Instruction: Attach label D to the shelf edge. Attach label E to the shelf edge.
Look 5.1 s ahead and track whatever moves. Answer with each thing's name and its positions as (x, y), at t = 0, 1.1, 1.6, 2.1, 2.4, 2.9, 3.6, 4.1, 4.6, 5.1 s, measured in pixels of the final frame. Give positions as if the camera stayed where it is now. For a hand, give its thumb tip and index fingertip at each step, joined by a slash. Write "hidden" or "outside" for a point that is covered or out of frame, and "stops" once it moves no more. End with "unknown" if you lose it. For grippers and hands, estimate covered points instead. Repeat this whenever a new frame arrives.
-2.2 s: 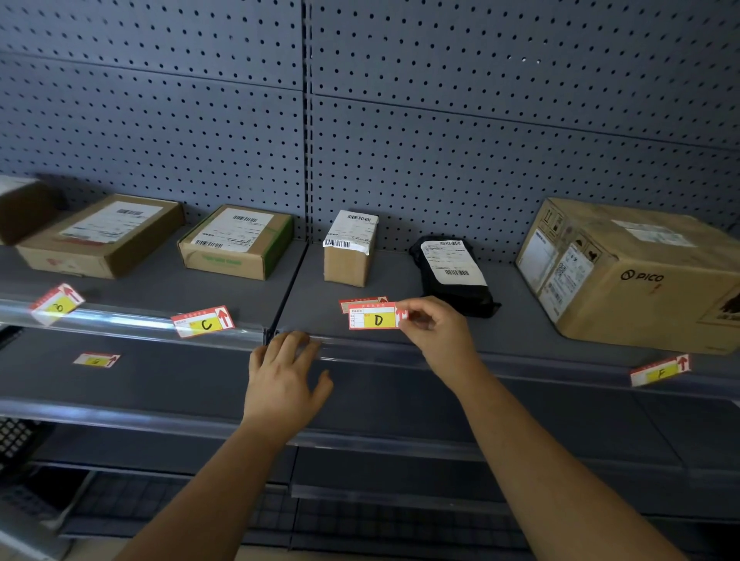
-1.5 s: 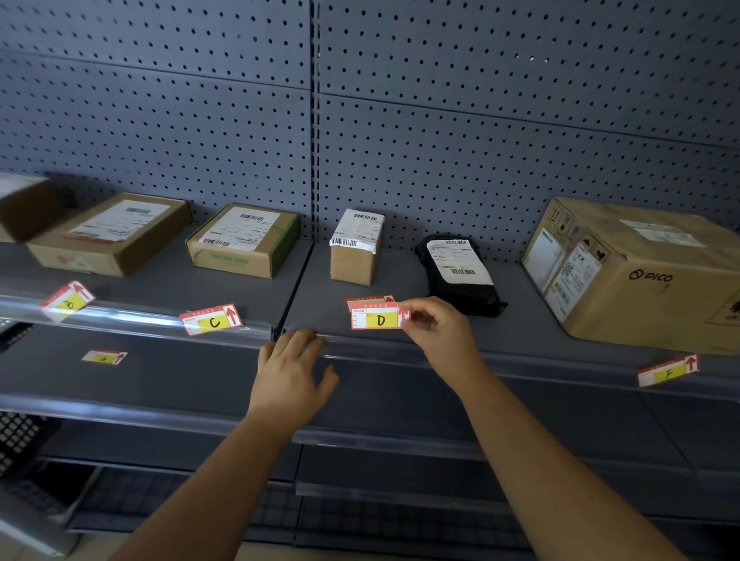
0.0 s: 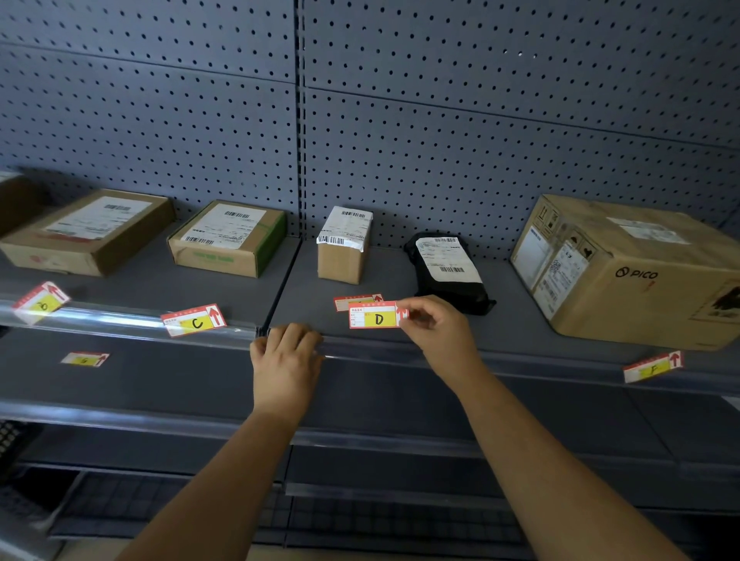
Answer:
red and yellow label D: (378, 317) (338, 333) stops
left hand: (314, 360)/(313, 341) (323, 355)/(313, 347) (318, 364)/(311, 343) (319, 363)/(311, 339) (317, 363)/(312, 334) (314, 366)/(312, 333) (359, 498)/(339, 436) (316, 554)/(301, 485) outside/(155, 528) (223, 478)/(223, 414)
right hand: (401, 322)/(395, 308) (361, 322)/(347, 320) (353, 326)/(351, 310) (355, 326)/(344, 315) (356, 327)/(345, 311) (366, 345)/(370, 320) (427, 462)/(428, 420) (398, 509)/(401, 451) outside/(278, 500) (289, 467)/(313, 411)

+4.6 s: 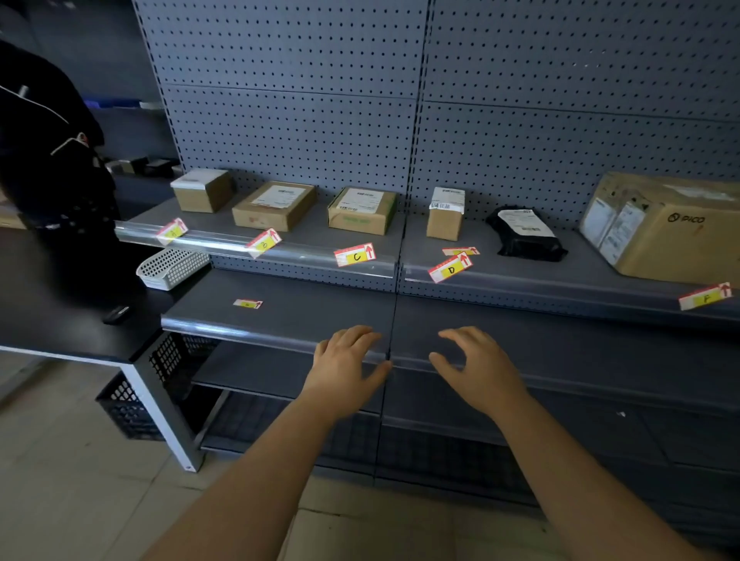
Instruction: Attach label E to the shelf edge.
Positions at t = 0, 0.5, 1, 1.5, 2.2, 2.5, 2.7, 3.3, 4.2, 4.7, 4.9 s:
red and yellow label E: (460, 251) (460, 251) (460, 251) (460, 251) (460, 252) (461, 249) (459, 248) (485, 244) (578, 284) (582, 268) (584, 268)
left hand: (388, 360)/(380, 331) (413, 311)/(405, 283) (465, 250)/(450, 235) (452, 234)/(440, 221) (450, 244)/(438, 231) (448, 245)/(438, 232) (449, 243)/(438, 231) (471, 250)/(457, 235) (542, 309)/(531, 287) (547, 292)/(533, 276) (546, 291)/(532, 277)
right hand: (433, 354)/(439, 331) (449, 307)/(456, 286) (488, 253)/(489, 241) (472, 241)/(472, 236) (468, 253)/(473, 248) (469, 252)/(475, 241) (471, 247)/(470, 240) (501, 242)/(497, 238) (602, 288)/(598, 281) (603, 268)/(598, 262) (605, 267)/(600, 261)

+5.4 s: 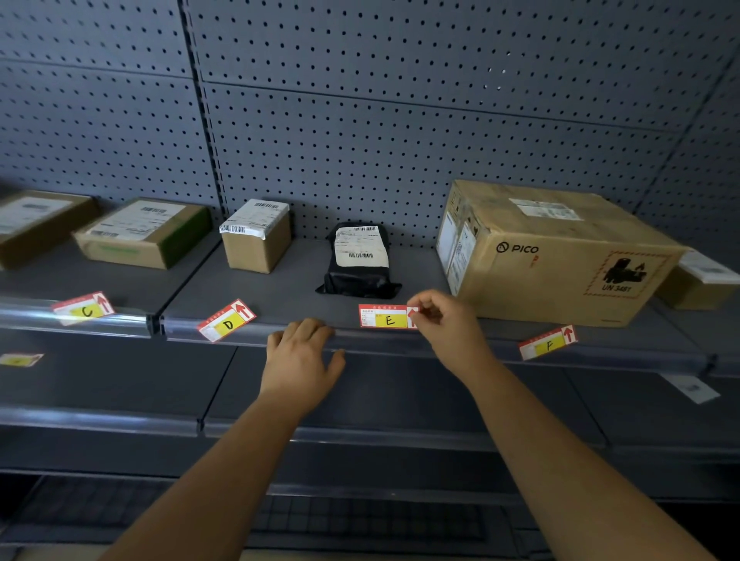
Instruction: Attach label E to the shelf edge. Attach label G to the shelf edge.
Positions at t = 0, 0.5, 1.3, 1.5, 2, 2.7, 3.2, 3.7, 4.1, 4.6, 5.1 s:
red and yellow label E: (388, 317) (383, 315) (366, 324) (361, 325) (359, 330) (363, 331) (363, 331) (363, 331) (363, 331) (363, 331) hidden
left hand: (339, 351)/(332, 333) (340, 348)/(331, 330) (347, 344)/(333, 330) (347, 343)/(332, 333) (346, 343)/(332, 335) (339, 368)/(329, 333) (283, 449)/(277, 389) outside/(93, 549) outside outside outside
right hand: (415, 316)/(408, 308) (409, 313)/(401, 306) (390, 309)/(378, 307) (382, 308)/(370, 308) (380, 312)/(369, 315) (381, 358)/(387, 325) (345, 446)/(370, 386) outside/(234, 527) outside/(108, 481) outside/(6, 408) outside

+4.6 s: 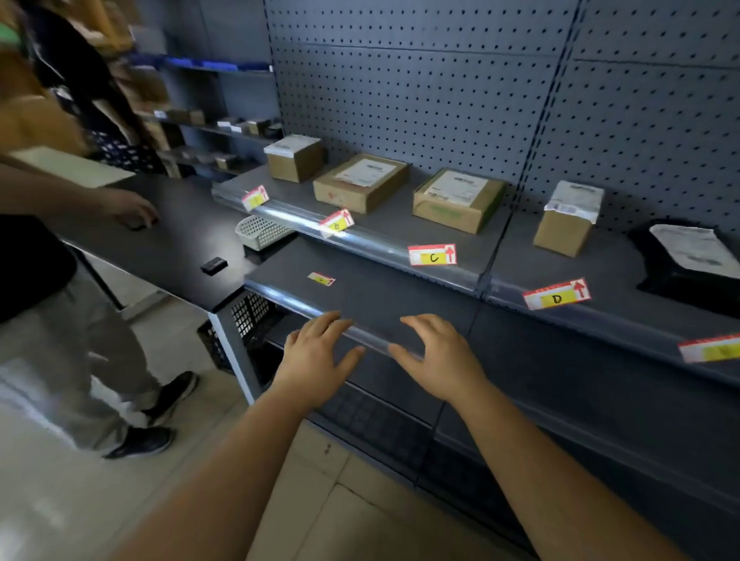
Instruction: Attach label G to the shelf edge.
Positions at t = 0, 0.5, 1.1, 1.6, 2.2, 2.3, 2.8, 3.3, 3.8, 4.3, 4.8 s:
red and yellow label G: (321, 279) (321, 279) (321, 279) (321, 279) (320, 289) (322, 292) (323, 293) (321, 295) (316, 297) (312, 285) (291, 284)
left hand: (360, 345)/(349, 316) (284, 306)/(279, 285) (249, 294)/(251, 280) (271, 278)/(272, 269) (269, 284)/(273, 275) (269, 286)/(273, 277) (285, 286)/(290, 279) (295, 283)/(300, 275) (296, 284)/(299, 274) (297, 284)/(303, 264) (273, 286)/(281, 269)
right hand: (393, 344)/(403, 316) (307, 305)/(321, 287) (272, 294)/(292, 286) (304, 277)/(317, 276) (318, 292)/(324, 291) (319, 295)/(326, 293) (321, 295)/(332, 290) (323, 294)/(331, 293) (328, 291)/(327, 291) (324, 279)/(322, 277) (290, 288)/(297, 272)

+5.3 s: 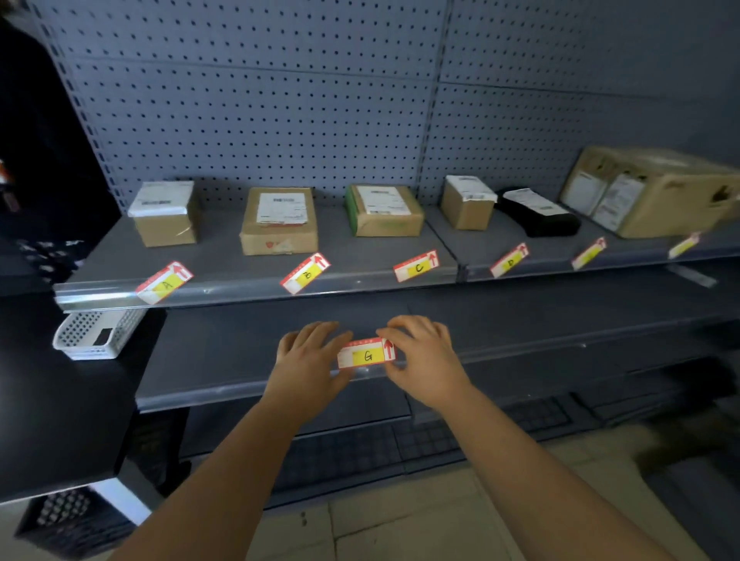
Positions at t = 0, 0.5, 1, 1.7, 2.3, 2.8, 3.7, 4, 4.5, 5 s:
red and yellow label G: (365, 353) (613, 352) outside outside outside outside outside outside outside outside
left hand: (355, 366)/(348, 333) (599, 366)/(588, 327) (725, 338)/(722, 311) outside outside outside outside outside outside outside
right hand: (389, 364)/(379, 333) (635, 364)/(625, 331) outside outside outside outside outside outside outside outside

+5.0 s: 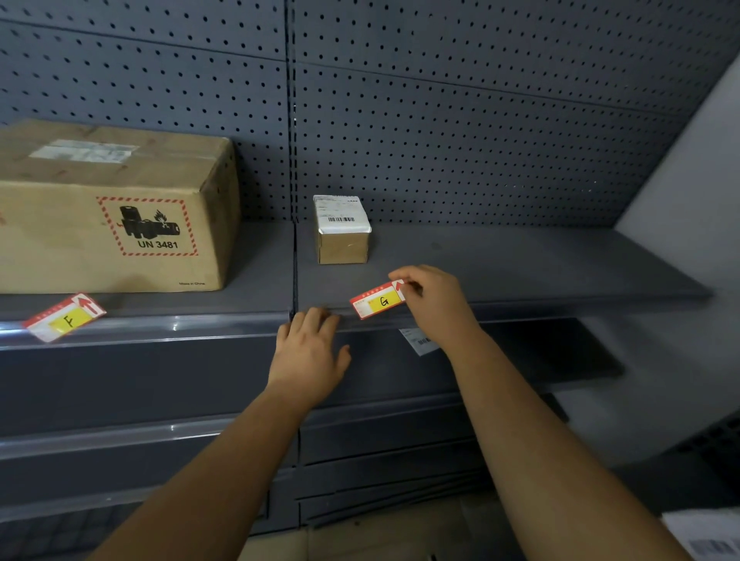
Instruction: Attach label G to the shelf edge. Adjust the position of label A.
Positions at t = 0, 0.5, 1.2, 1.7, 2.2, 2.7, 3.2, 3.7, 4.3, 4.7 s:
red and yellow label G: (379, 300) (380, 298) (377, 297) (363, 301) (360, 309) (354, 312) (354, 312) hidden hidden hidden
left hand: (347, 344)/(335, 313) (342, 344)/(332, 313) (350, 334)/(337, 307) (349, 347)/(335, 317) (347, 343)/(336, 310) (290, 357)/(282, 317) outside outside unknown
right hand: (407, 284)/(393, 274) (405, 282)/(393, 271) (403, 281)/(390, 272) (385, 281)/(371, 278) (379, 291)/(365, 279) (338, 346)/(347, 315) outside/(17, 407) outside unknown

